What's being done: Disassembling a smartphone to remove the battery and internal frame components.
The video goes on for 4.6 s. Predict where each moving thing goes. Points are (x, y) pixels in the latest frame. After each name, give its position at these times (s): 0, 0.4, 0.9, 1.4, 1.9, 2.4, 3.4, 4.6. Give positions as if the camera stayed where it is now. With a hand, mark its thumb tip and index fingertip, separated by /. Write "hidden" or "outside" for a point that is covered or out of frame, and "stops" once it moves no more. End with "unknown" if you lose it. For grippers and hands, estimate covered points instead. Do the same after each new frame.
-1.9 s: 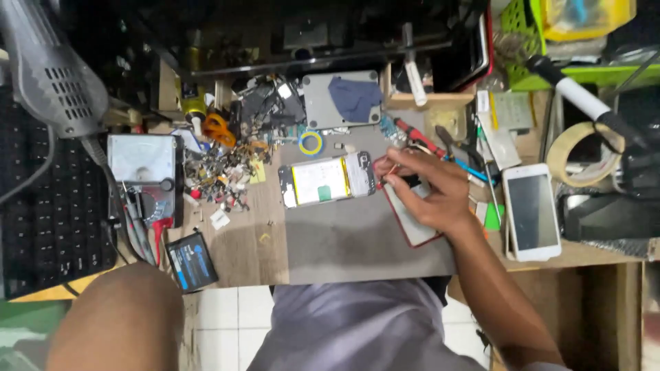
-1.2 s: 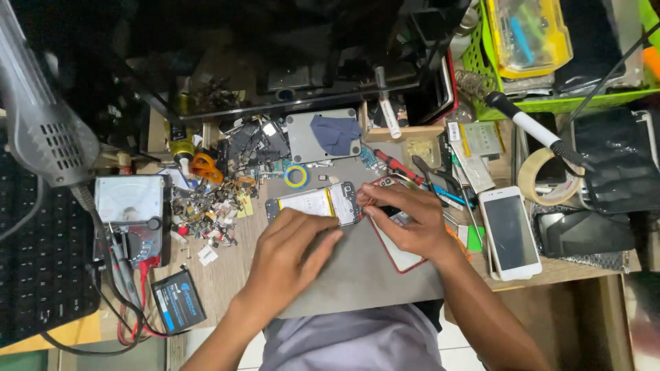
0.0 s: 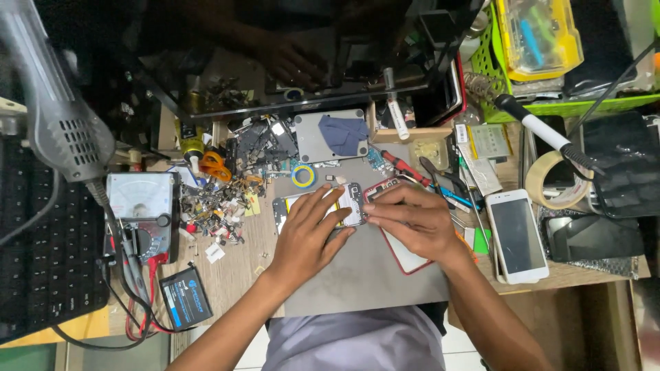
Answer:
orange and black precision screwdriver: hidden (371, 215) (366, 216) (367, 217) (368, 218) (377, 216) (394, 204) hidden
right hand: (373, 217)/(367, 208) (374, 222)/(369, 212) (376, 221)/(366, 208) (371, 221)/(367, 202) (376, 222)/(368, 211) (375, 223)/(372, 206) (393, 213)/(399, 186) (365, 224)/(362, 217)

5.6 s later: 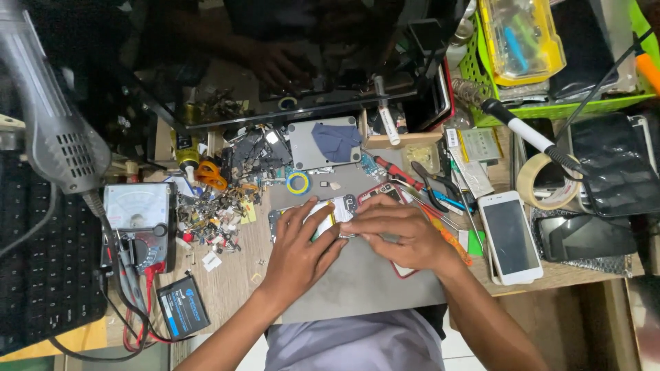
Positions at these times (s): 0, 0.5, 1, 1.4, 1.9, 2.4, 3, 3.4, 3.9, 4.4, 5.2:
orange and black precision screwdriver: hidden hidden hidden hidden (355, 228) (352, 232) (358, 226) (380, 212) (410, 199) hidden hidden
left hand: (344, 238)/(341, 228) (345, 238)/(341, 228) (344, 239)/(341, 227) (343, 241)/(339, 227) (342, 242)/(336, 229) (340, 243)/(337, 229) (344, 241)/(341, 228) (371, 230)/(366, 227) (377, 227)/(377, 220) (327, 235)/(332, 229) (328, 234)/(333, 228)
right hand: (360, 234)/(346, 229) (360, 238)/(353, 233) (361, 236)/(355, 226) (358, 237)/(351, 226) (362, 232)/(353, 219) (359, 236)/(352, 229) (361, 230)/(358, 219) (381, 221)/(382, 202) (396, 211)/(407, 187) (352, 228)/(351, 218) (339, 233)/(336, 228)

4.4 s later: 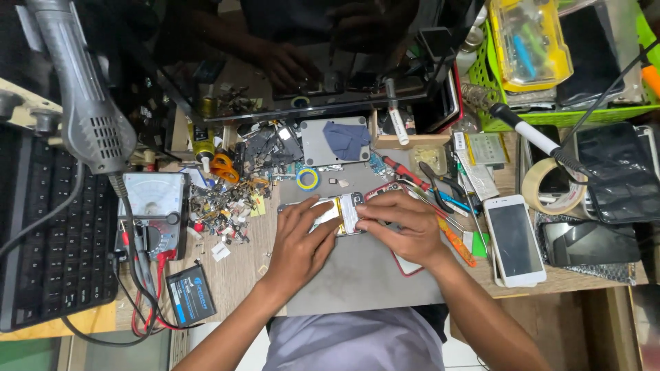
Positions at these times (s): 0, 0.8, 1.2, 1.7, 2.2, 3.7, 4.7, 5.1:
right hand: (361, 222)/(361, 211) (348, 225)/(346, 220) (349, 224)/(348, 218) (341, 234)/(337, 231) (346, 238)/(340, 230) (345, 240)/(340, 227) (354, 232)/(342, 221) (354, 231)/(342, 216)

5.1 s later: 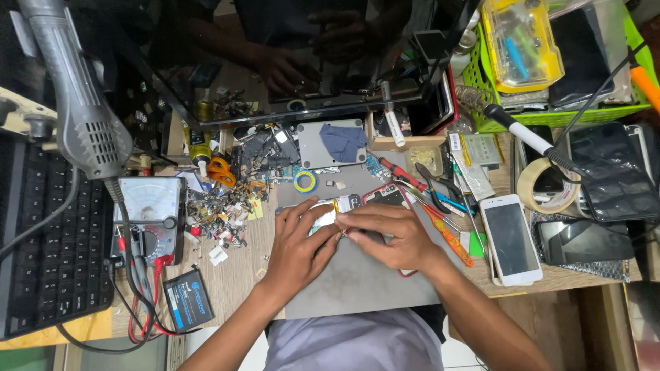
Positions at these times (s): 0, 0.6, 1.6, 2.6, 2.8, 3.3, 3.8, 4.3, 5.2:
opened smartphone with exposed battery: (320, 220) (321, 222) (320, 220) (318, 225) (318, 221) (328, 229) (336, 245) (336, 242) (342, 240)
orange and black precision screwdriver: hidden (430, 191) (356, 196) (459, 236) (456, 238) (452, 233) (454, 251) stops
thin red-handled tool: (427, 207) (427, 207) (427, 207) (427, 207) (427, 207) (427, 207) (439, 212) (435, 211) (461, 202)
left hand: (339, 234)/(342, 229) (383, 230)/(378, 228) (348, 239)/(331, 220) (343, 247)/(339, 202) (344, 245)/(336, 202) (348, 212)/(331, 189) (350, 232)/(337, 204) (347, 225)/(337, 200) (346, 222)/(339, 196)
right hand: (352, 232)/(341, 218) (400, 206)/(411, 175) (361, 203)/(364, 181) (441, 244)/(439, 226) (436, 240)/(437, 225) (435, 237)/(434, 217) (451, 228)/(447, 213) (453, 229)/(448, 215) (465, 225)/(467, 213)

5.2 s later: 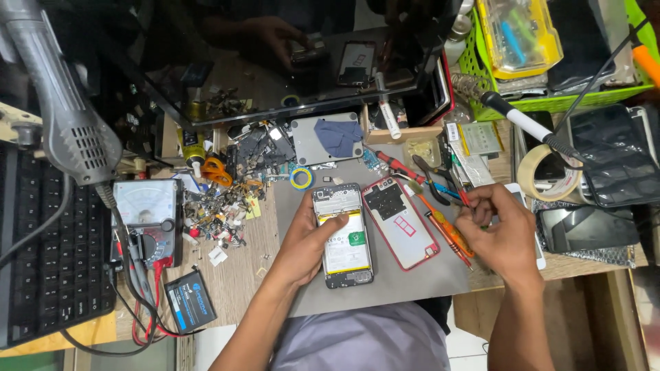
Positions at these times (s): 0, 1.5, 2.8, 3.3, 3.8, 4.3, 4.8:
opened smartphone with exposed battery: (342, 235) (339, 240) (338, 249) stops
thin red-handled tool: (461, 192) (446, 208) stops
left hand: (346, 217)/(338, 191) (347, 240)/(331, 196) (351, 227)/(343, 212) (351, 231)/(342, 212) (352, 232)/(344, 214) (357, 230)/(347, 216) (363, 234)/(349, 220)
right hand: (467, 215)/(469, 203) (467, 230)/(458, 214) (434, 217)/(424, 198) (392, 216)/(384, 189) (387, 216)/(380, 191) (383, 217)/(379, 188) (392, 212)/(380, 184)

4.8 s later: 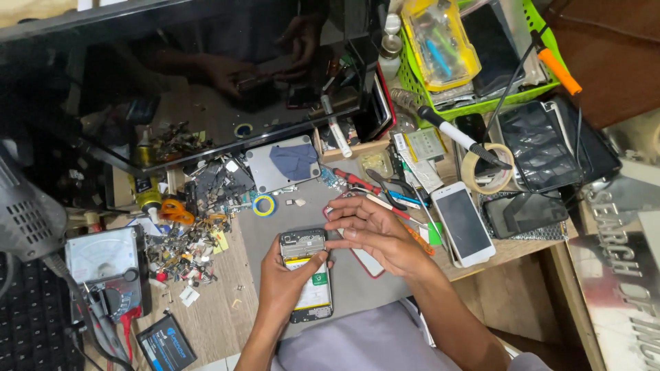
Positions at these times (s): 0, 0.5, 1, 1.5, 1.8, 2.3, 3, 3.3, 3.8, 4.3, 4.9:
left hand: (326, 254)/(311, 241) (327, 254)/(312, 241) (332, 257)/(311, 240) (334, 256)/(306, 239) (335, 260)/(307, 240) (331, 257)/(306, 242) (333, 259)/(306, 243) (334, 257)/(306, 241) (333, 259)/(306, 242) (334, 261)/(303, 242) (334, 261)/(286, 212)
right hand: (346, 232)/(332, 206) (348, 234)/(333, 207) (349, 226)/(327, 204) (359, 236)/(334, 212) (360, 234)/(335, 212) (359, 237)/(336, 215) (361, 234)/(337, 214) (359, 241)/(340, 215) (359, 244)/(339, 217) (360, 243)/(336, 219) (359, 238)/(337, 217)

